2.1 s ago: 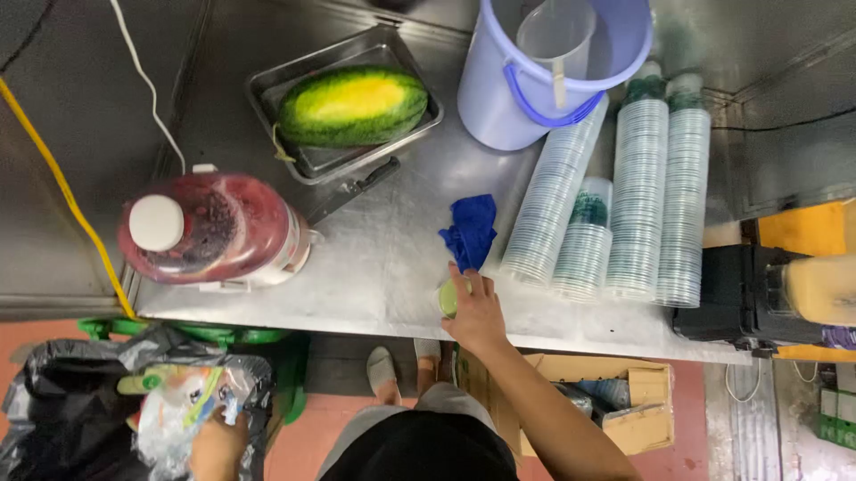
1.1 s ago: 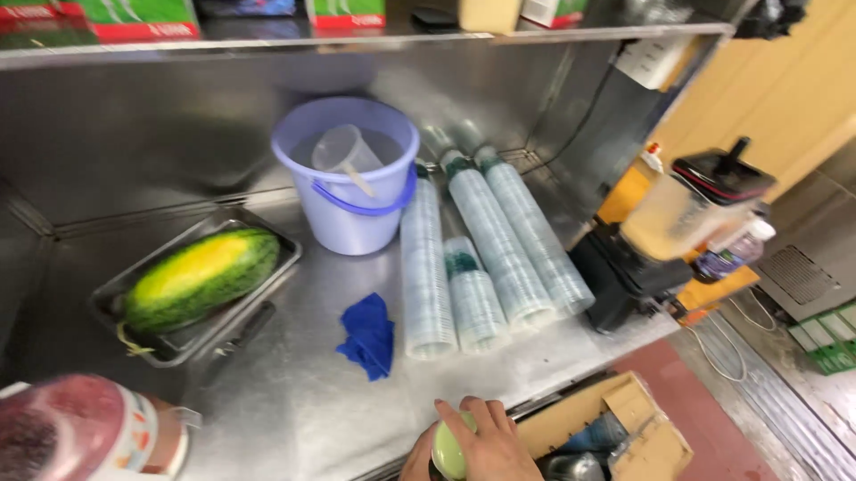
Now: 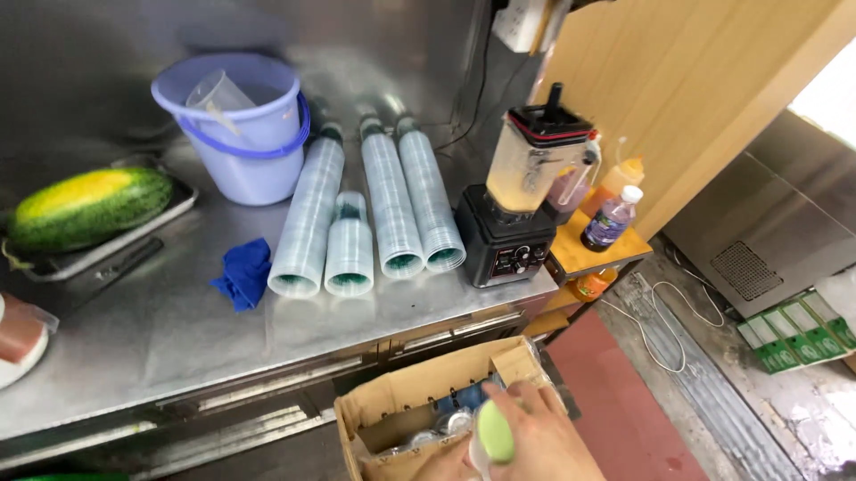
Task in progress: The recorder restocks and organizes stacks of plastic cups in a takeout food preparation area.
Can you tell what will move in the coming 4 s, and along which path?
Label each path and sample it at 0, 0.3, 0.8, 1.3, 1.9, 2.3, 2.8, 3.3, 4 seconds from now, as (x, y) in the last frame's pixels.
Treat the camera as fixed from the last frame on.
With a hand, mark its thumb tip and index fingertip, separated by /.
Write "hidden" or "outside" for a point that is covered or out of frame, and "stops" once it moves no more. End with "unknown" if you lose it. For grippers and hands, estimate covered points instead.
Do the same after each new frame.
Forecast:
plastic bottle with green lid: (491, 438) (511, 360) (596, 282) (633, 172) (582, 127) (573, 154) hidden hidden (575, 166)
left hand: (483, 470)/(481, 420) (482, 405)/(484, 394) (499, 307)/(501, 297) (476, 278)/(470, 268) (479, 290)/(467, 273) (477, 289)/(468, 276) (483, 292)/(473, 276) (481, 287)/(472, 269) (483, 285)/(475, 270)
right hand: (499, 467)/(485, 380) (516, 381)/(512, 306) (606, 297)/(597, 238) (640, 177)/(630, 133) (579, 125)/(586, 96) (568, 157)/(572, 140) (569, 161)/(572, 150) (571, 169)/(573, 145) (648, 199)/(652, 190)

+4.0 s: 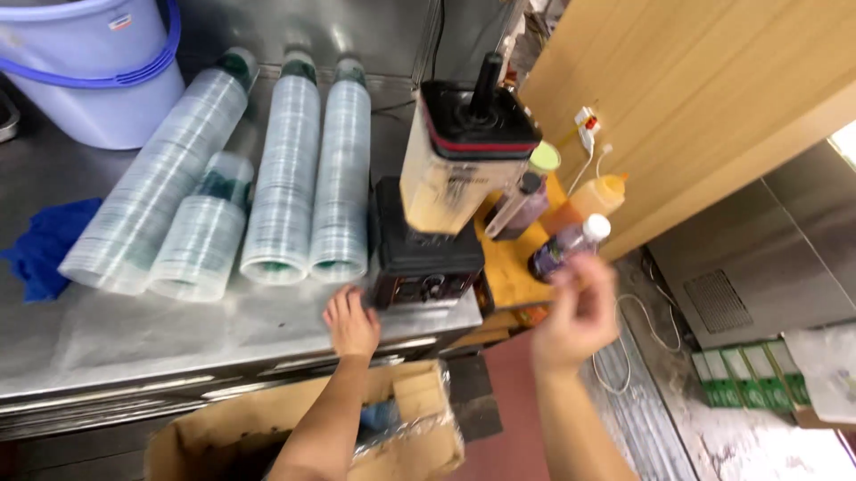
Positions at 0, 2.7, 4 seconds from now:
stack of plastic cups: hidden (178, 393) outside
clear and blue plastic sleeve: hidden (178, 393) outside
left hand: (368, 310)/(360, 290) (168, 401)/(189, 367) outside
right hand: (565, 272)/(573, 261) (188, 396)/(192, 357) outside

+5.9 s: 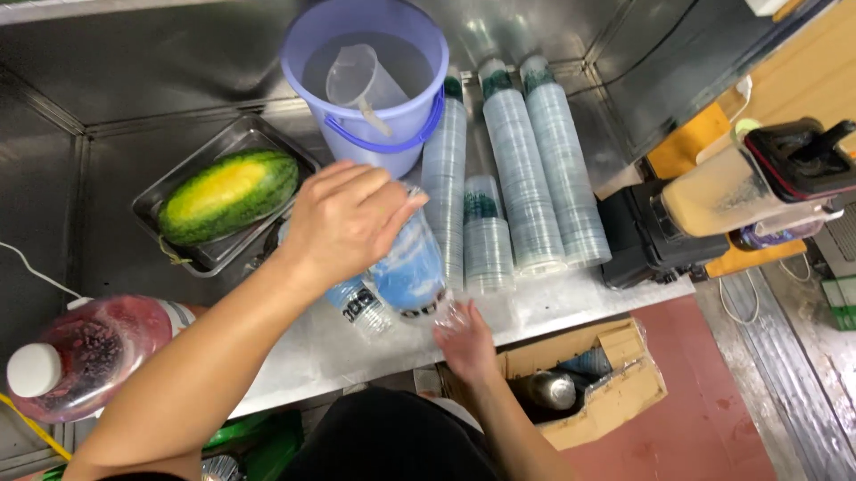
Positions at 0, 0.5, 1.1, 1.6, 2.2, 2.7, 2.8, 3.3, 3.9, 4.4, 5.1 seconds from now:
stack of plastic cups: (405, 261) (405, 230) (518, 356) (506, 266) (491, 222) (486, 235) stops
stack of plastic cups: (350, 297) (350, 297) (350, 297) (350, 297) (350, 297) (333, 258) (326, 248) (411, 283) (413, 231) (458, 292) (434, 268)
clear and blue plastic sleeve: (405, 265) (373, 215) (228, 169) (360, 280) (326, 342) (272, 381) (257, 360) (300, 301) (188, 250) (309, 296) (297, 323)
clear and blue plastic sleeve: (350, 297) (350, 297) (350, 297) (350, 297) (350, 297) (327, 256) (318, 247) (401, 271) (417, 217) (440, 264) (423, 244)
left hand: (405, 182)/(383, 193) (333, 138)/(317, 158) (256, 197)/(252, 222) (370, 261)/(357, 267) (354, 302)/(347, 299) (299, 295)/(295, 286) (274, 267)/(261, 257) (344, 196)/(344, 197) (465, 195)/(442, 197) (398, 165)/(390, 193) (399, 160)/(398, 182)
right hand: (473, 301)/(454, 304) (475, 278)/(444, 273) (549, 422)/(536, 408) (519, 309)/(511, 303) (517, 265)/(497, 259) (369, 288)/(367, 285) (378, 290)/(376, 284) (484, 326)/(461, 308) (474, 278)/(447, 273) (460, 321)/(457, 310) (502, 295)/(494, 280)

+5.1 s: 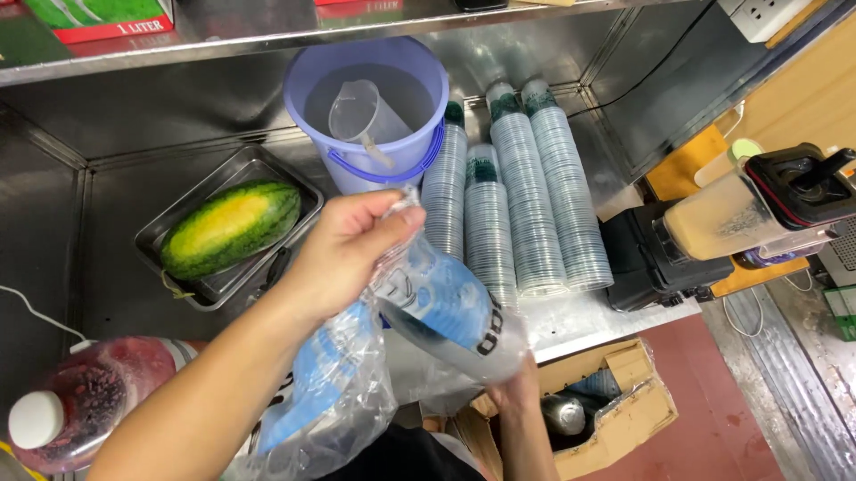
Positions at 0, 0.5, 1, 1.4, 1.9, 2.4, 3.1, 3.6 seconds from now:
stack of plastic cups: (448, 314) (452, 331) (491, 320) (441, 305) (482, 335) (479, 341) (508, 383) (504, 349)
clear and blue plastic sleeve: (318, 387) (340, 400) (347, 403) (268, 317) (375, 343) (354, 347) (304, 367) (332, 405)
clear and blue plastic sleeve: (439, 294) (437, 303) (477, 301) (388, 246) (473, 276) (460, 251) (369, 300) (390, 338)
left hand: (415, 217)/(415, 238) (408, 215)/(422, 235) (464, 232)/(459, 253) (290, 131)/(302, 135) (468, 245)/(460, 221) (432, 257)/(424, 254) (341, 273)/(337, 285) (376, 319)/(370, 331)
right hand: (512, 329)/(503, 312) (505, 334)/(495, 331) (515, 349)/(476, 332) (514, 359)/(483, 340) (510, 377)/(499, 355) (521, 378)/(513, 358) (531, 417)/(522, 408) (523, 371)/(513, 359)

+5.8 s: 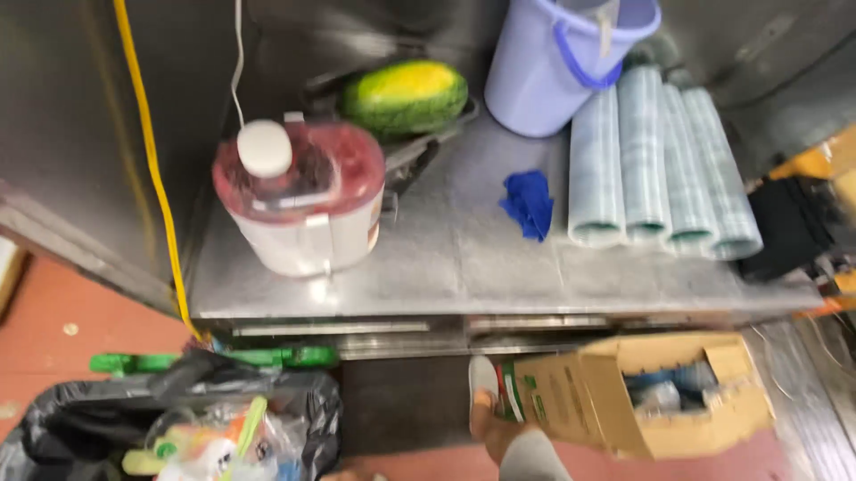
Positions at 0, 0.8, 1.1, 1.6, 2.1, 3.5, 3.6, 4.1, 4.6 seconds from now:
stack of plastic cups: hidden hidden hidden (695, 410) (677, 407) (707, 344) (689, 341) (724, 348) (724, 224)
clear and blue plastic sleeve: hidden hidden hidden (695, 410) (677, 407) (700, 344) (682, 341) (708, 349) (702, 226)
wrapped stack of plastic cups: hidden hidden hidden hidden hidden (576, 286) (565, 277) (518, 229) (635, 109)
left hand: (277, 459)/(287, 453) outside outside/(330, 455) (662, 452)/(607, 424) (619, 464)/(605, 466) (473, 250)/(478, 251) (480, 245)/(478, 254) (488, 192)/(435, 221) (575, 189)/(551, 171)
right hand: outside/(312, 480) outside (499, 468)/(493, 457) (695, 471)/outside (656, 428)/(668, 403) (773, 384)/(765, 367) (730, 394)/(724, 377) (714, 401)/(703, 388) (749, 302)/(707, 284)

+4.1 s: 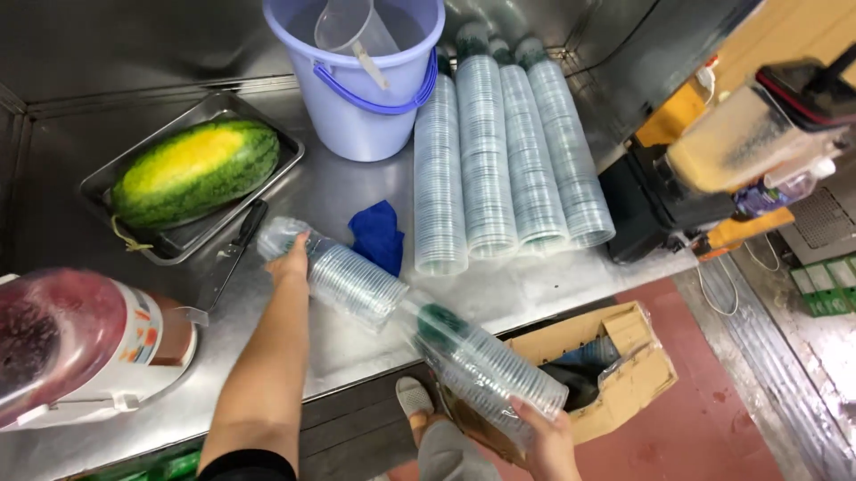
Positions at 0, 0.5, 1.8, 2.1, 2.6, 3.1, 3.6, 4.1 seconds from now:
stack of plastic cups: (488, 367) (432, 277) (512, 125) (557, 49) (513, 193) (483, 183) (469, 149) (469, 149)
clear and blue plastic sleeve: (481, 367) (423, 275) (501, 133) (542, 71) (613, 23) outside (127, 255) (217, 343)
wrapped stack of plastic cups: (334, 271) (333, 178) (333, 178) (333, 178) (333, 178) (333, 178) (333, 178) (316, 192)
left hand: (309, 234)/(269, 272) (330, 249)/(316, 229) (517, 129)/(505, 128) (510, 102)/(530, 92) (627, 18)/(600, 12) (231, 204)/(221, 180) (301, 286)/(287, 285) (261, 275)/(244, 258)
right hand: (513, 401)/(513, 386) (498, 323)/(476, 305) (491, 289)/(461, 292) (502, 264)/(463, 268) (527, 258)/(481, 242) (514, 244)/(497, 241) (455, 254)/(447, 260) (361, 255)/(361, 252)

